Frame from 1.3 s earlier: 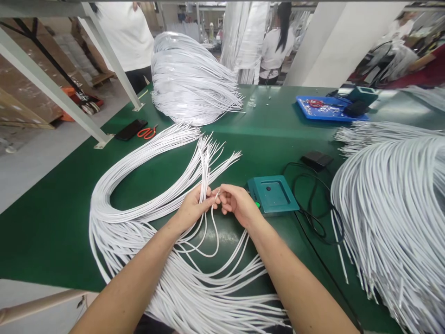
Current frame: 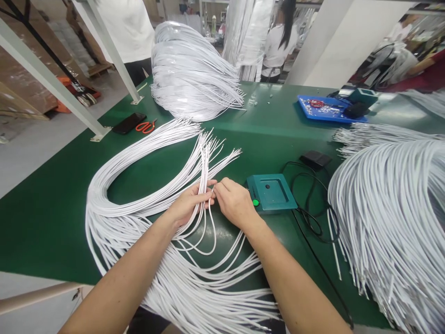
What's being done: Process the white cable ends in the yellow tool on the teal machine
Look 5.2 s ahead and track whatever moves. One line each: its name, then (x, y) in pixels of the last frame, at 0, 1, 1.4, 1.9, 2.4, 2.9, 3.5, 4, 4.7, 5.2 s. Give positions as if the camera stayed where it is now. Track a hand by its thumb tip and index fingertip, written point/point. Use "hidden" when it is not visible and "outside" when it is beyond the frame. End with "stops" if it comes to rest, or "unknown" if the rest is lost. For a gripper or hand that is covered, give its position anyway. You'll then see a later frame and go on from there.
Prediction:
small bunch of white cables: (204, 178) (209, 182) (211, 183) (203, 180) (204, 176) (210, 185) (201, 180) stops
white cable: (214, 232) (218, 232) (218, 232) (217, 229) (205, 221) hidden hidden hidden hidden hidden
left hand: (213, 195)/(216, 183) (218, 197)/(217, 186) (219, 198)/(218, 188) (216, 195)/(213, 184) (211, 187)/(213, 186) (221, 202)/(213, 199) (216, 193)/(208, 192) (217, 196)/(207, 196) (216, 195)/(210, 191) (214, 193)/(215, 184)
right hand: (217, 189)/(217, 195) (235, 191)/(233, 192) (237, 185)/(240, 177) (233, 184)/(233, 175) (198, 268)/(204, 263) (221, 183)/(222, 186) (217, 185)/(215, 190) (218, 181)/(217, 192) (218, 182)/(217, 192) (217, 191)/(218, 196)

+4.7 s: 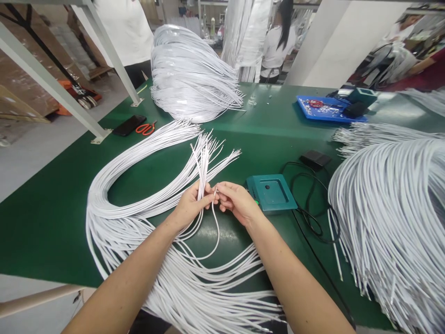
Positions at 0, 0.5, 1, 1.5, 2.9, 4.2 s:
white cable: (218, 232) (217, 233) (218, 234) (219, 232) (231, 253) hidden
left hand: (216, 196)/(210, 192) (213, 194)/(215, 184) (217, 194)/(215, 185) (219, 196)/(217, 188) (212, 187)/(213, 184) (216, 192)/(209, 191)
right hand: (218, 183)/(216, 192) (216, 192)/(217, 197) (233, 193)/(232, 193) (232, 191)/(233, 193) (203, 235)/(209, 241) (218, 184)/(217, 189)

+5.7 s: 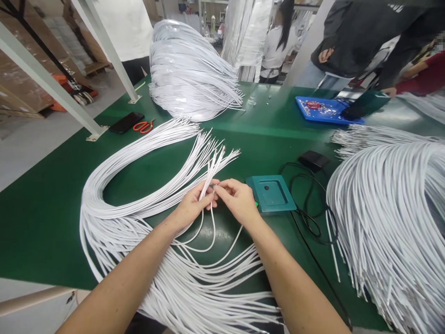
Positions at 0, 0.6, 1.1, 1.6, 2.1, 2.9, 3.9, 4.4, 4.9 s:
small bunch of white cables: (207, 184) (204, 182) (206, 183) (207, 184) (200, 181) (194, 174) (201, 184) stops
white cable: (214, 230) (214, 231) (214, 232) (215, 233) (210, 246) hidden hidden hidden hidden
white cable: hidden hidden hidden hidden hidden (202, 236) (211, 236) stops
left hand: (216, 195)/(219, 183) (215, 196)/(215, 184) (215, 197)/(215, 187) (217, 198)/(216, 188) (212, 194)/(211, 189) (203, 182)/(204, 178) (216, 198)/(208, 192) (216, 201)/(209, 195) (216, 197)/(212, 183)
right hand: (218, 186)/(216, 192) (232, 189)/(232, 193) (233, 192)/(231, 194) (243, 182)/(246, 172) (201, 229)/(199, 230) (200, 216)/(207, 226) (217, 185)/(217, 192) (218, 181)/(215, 192) (217, 185)/(213, 188)

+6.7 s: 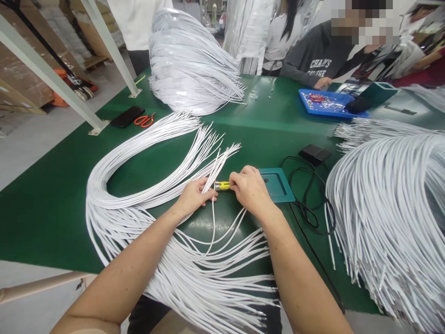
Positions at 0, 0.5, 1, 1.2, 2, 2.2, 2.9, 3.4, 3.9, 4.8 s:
small bunch of white cables: (211, 178) (209, 177) (206, 173) (204, 167) (195, 168) (199, 170) (203, 175) (205, 177) stops
white cable: (213, 226) (213, 226) (211, 238) (218, 203) hidden hidden hidden hidden hidden hidden
left hand: (217, 192)/(216, 182) (216, 193)/(215, 183) (213, 187)/(212, 182) (207, 177)/(210, 177) (208, 181)/(202, 182) (213, 185)/(204, 184) (216, 188)/(208, 186) (216, 189)/(209, 187) (214, 187)/(216, 174) (217, 189)/(215, 180)
right hand: (234, 184)/(233, 187) (244, 173)/(247, 162) (199, 231)/(199, 232) (199, 249)/(204, 247) (207, 194)/(209, 203) (217, 181)/(217, 184) (217, 181)/(214, 183) (218, 175)/(213, 186) (215, 180)/(214, 186) (236, 185)/(233, 188)

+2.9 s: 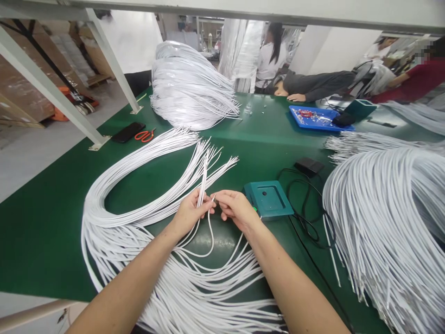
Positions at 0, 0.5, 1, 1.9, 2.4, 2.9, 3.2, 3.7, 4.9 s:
small bunch of white cables: (202, 190) (205, 192) (205, 189) (207, 191) (208, 192) (204, 189) (204, 190) (203, 193) (213, 204)
white cable: (212, 237) (213, 238) (212, 236) (213, 238) (214, 239) (213, 238) (211, 220) hidden hidden
left hand: (215, 203)/(208, 200) (216, 204)/(208, 202) (214, 202)/(215, 189) (216, 204)/(214, 194) (217, 205)/(215, 196) (214, 204)/(212, 193) (213, 204)/(212, 198) (210, 205)/(211, 197) (226, 230)/(215, 220)
right hand: (216, 196)/(213, 198) (217, 190)/(212, 201) (214, 195)/(213, 200) (235, 198)/(232, 202) (234, 194)/(234, 190) (231, 190)/(232, 183) (194, 245)/(199, 247) (210, 283)/(217, 275) (232, 201)/(234, 207)

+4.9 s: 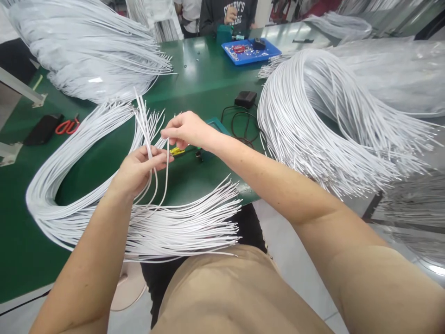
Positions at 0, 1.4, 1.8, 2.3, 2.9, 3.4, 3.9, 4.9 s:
small bunch of white cables: (147, 141) (149, 141) (151, 141) (147, 139) (147, 139) (153, 144) (156, 145) (150, 142)
white cable: (166, 186) (166, 178) (163, 173) (161, 172) (166, 175) (172, 178) (175, 180) (169, 189)
left hand: (169, 157)/(160, 156) (167, 153)/(157, 153) (165, 148)/(156, 151) (162, 145)/(160, 142) (161, 146)/(163, 138) (167, 149)/(164, 143) (169, 154)/(166, 147) (163, 151)/(163, 148)
right hand: (162, 131)/(167, 137) (163, 134)/(162, 144) (163, 130)/(161, 143) (161, 133)/(161, 139) (164, 141)/(168, 149) (181, 143)/(180, 143) (182, 144)/(182, 143) (162, 182)/(171, 181)

